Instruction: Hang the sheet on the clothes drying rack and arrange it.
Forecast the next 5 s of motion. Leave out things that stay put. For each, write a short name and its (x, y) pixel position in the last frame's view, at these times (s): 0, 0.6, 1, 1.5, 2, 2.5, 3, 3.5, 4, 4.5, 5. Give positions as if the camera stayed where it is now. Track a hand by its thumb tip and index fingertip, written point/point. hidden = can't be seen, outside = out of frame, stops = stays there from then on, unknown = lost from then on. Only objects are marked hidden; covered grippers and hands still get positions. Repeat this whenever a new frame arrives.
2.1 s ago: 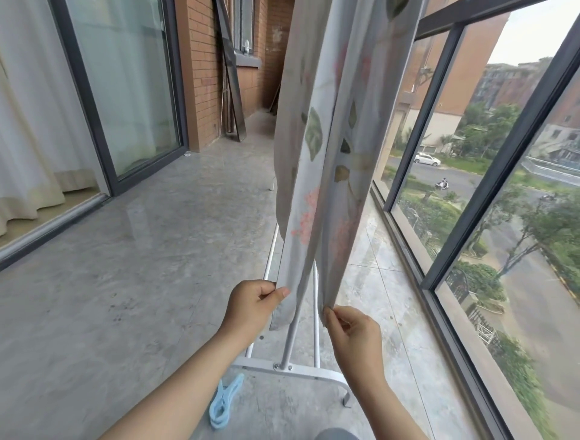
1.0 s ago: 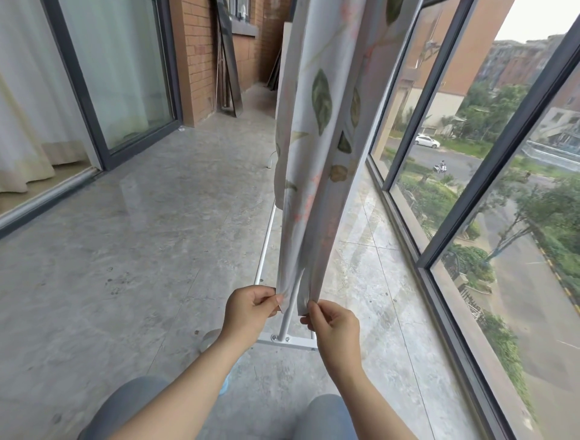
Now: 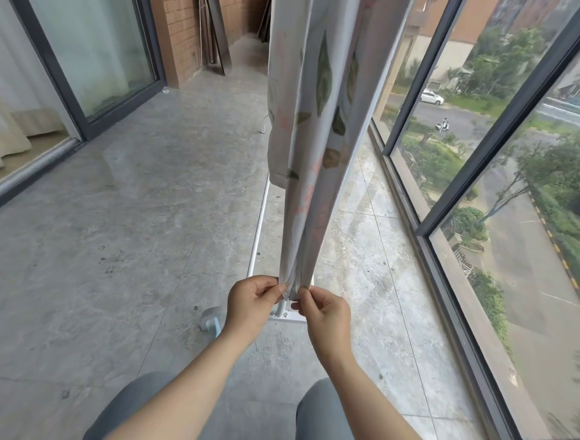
left hand: (284, 286)/(289, 290) (278, 299)/(272, 289) (292, 304)/(292, 298) (411, 176)/(421, 164) unknown
right hand: (305, 292)/(295, 306) (325, 297)/(326, 288) (351, 304)/(348, 297) (538, 142)/(524, 130) unknown

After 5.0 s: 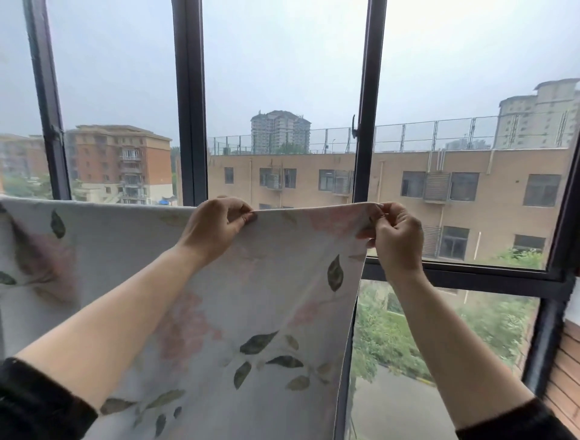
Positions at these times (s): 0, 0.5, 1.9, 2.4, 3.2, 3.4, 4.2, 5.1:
white floral bed sheet: (190, 327) (194, 331) (203, 347) (262, 312) (125, 320) (125, 320) (125, 320) (125, 290)
left hand: (253, 215)/(252, 216) (264, 237)/(266, 239) (289, 253)/(288, 258) (322, 201)/(324, 206) (329, 246)/(331, 241) (305, 245)/(308, 239) (90, 258)/(99, 252) (26, 217)/(30, 209)
right hand: (381, 217)/(368, 212) (381, 284)/(376, 291) (407, 267)/(402, 272) (474, 200)/(467, 203) (426, 267)/(429, 260) (367, 259)/(368, 252) (180, 243)/(180, 237) (58, 202)/(71, 204)

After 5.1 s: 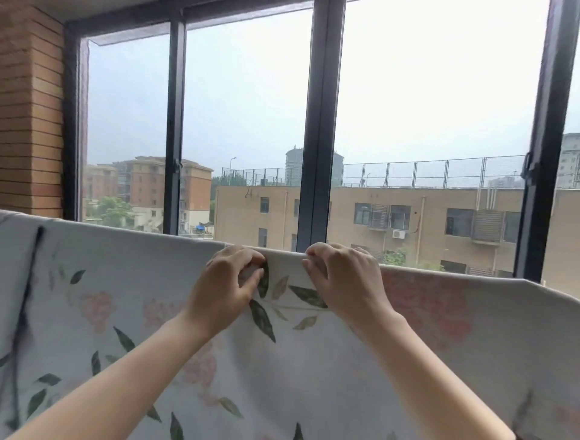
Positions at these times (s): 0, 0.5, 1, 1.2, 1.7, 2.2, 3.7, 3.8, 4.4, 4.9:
white floral bed sheet: (281, 349) (247, 331) (248, 335) (245, 333) (237, 330) (217, 331) (171, 312) (169, 314) (166, 316) (143, 314)
left hand: (260, 272)/(263, 261) (196, 249)/(202, 238) (184, 245)/(187, 245) (170, 247)/(169, 249) (165, 239)/(171, 235) (149, 235)/(154, 236) (89, 229)/(100, 224) (81, 230)/(93, 225) (79, 230)/(91, 227) (52, 224)/(67, 214)
right hand: (306, 256)/(309, 257) (234, 253)/(240, 253) (238, 255)/(243, 252) (234, 247)/(241, 251) (218, 241)/(234, 250) (192, 237)/(205, 254) (135, 230)/(145, 245) (132, 231)/(143, 245) (127, 231)/(138, 240) (93, 227)/(98, 237)

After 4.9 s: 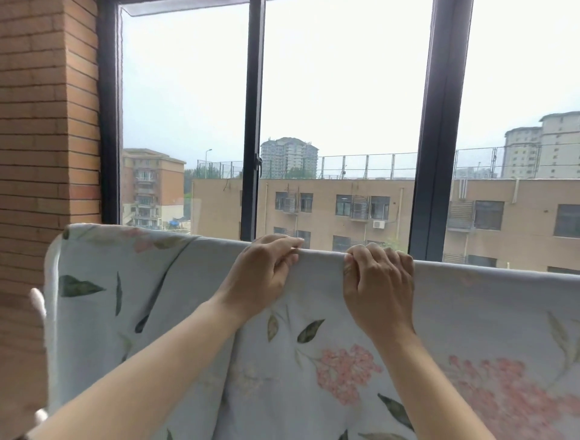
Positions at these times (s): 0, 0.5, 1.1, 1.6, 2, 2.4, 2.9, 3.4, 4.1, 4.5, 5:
white floral bed sheet: (308, 349) (313, 347) (321, 349) (305, 350) (293, 342) (292, 343) (292, 343) (265, 344) (246, 333) (244, 332) (226, 330)
left hand: (293, 253)/(301, 238) (281, 245)/(287, 244) (259, 247)/(263, 246) (266, 247)/(269, 248) (244, 244)/(248, 234) (230, 238)/(236, 239) (214, 245)/(216, 245) (205, 240)/(206, 245) (205, 238)/(210, 237) (190, 228)/(196, 231) (143, 229)/(146, 235)
right hand: (354, 256)/(353, 269) (359, 257)/(358, 269) (360, 258)/(362, 271) (295, 246)/(297, 253) (296, 251)/(300, 265) (294, 249)/(299, 264) (295, 250)/(303, 262) (254, 248)/(260, 251) (243, 249)/(248, 256) (240, 246)/(250, 257) (235, 248)/(246, 255)

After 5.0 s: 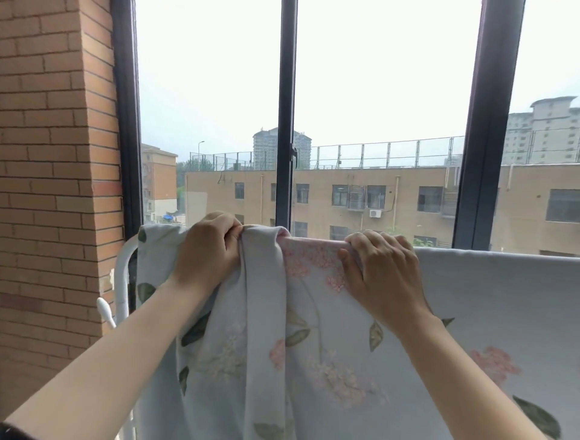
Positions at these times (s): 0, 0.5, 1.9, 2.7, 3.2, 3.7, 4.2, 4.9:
white floral bed sheet: (349, 340) (351, 336) (334, 335) (302, 334) (270, 332) (271, 327) (259, 324) (230, 322)
left hand: (234, 229)/(237, 236) (286, 231)/(283, 242) (257, 221)/(231, 227) (188, 218)/(179, 227) (161, 206)/(156, 215) (153, 217)/(165, 226) (177, 236)/(179, 227) (183, 233)/(187, 229)
right hand: (347, 248)/(352, 255) (352, 247)/(359, 256) (264, 240)/(261, 236) (256, 240)/(266, 241) (230, 234)/(238, 242) (230, 236)/(243, 240) (217, 233)/(235, 237) (211, 231)/(234, 239)

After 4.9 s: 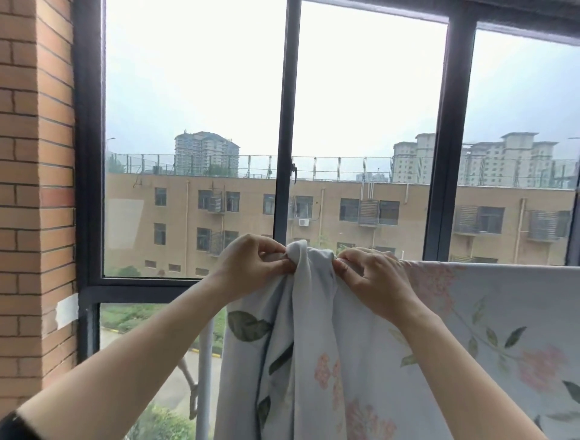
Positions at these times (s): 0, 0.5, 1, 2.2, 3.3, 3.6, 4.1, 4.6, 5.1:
white floral bed sheet: (385, 354) (392, 349) (370, 352) (375, 351) (335, 366) (323, 369) (318, 368) (310, 370) (324, 367)
left hand: (298, 262)/(295, 256) (274, 223)/(276, 224) (247, 243)/(249, 237) (257, 277)/(245, 273) (212, 267)/(210, 268) (167, 277)/(167, 287) (206, 310)/(202, 314) (167, 290)/(173, 295) (220, 291)/(216, 286)
right hand: (335, 259)/(335, 264) (340, 260)/(338, 265) (337, 260)/(337, 262) (313, 260)/(320, 264) (289, 254)/(286, 259) (290, 253)/(286, 258) (286, 255)/(286, 258) (276, 257)/(278, 262) (282, 258)/(291, 261)

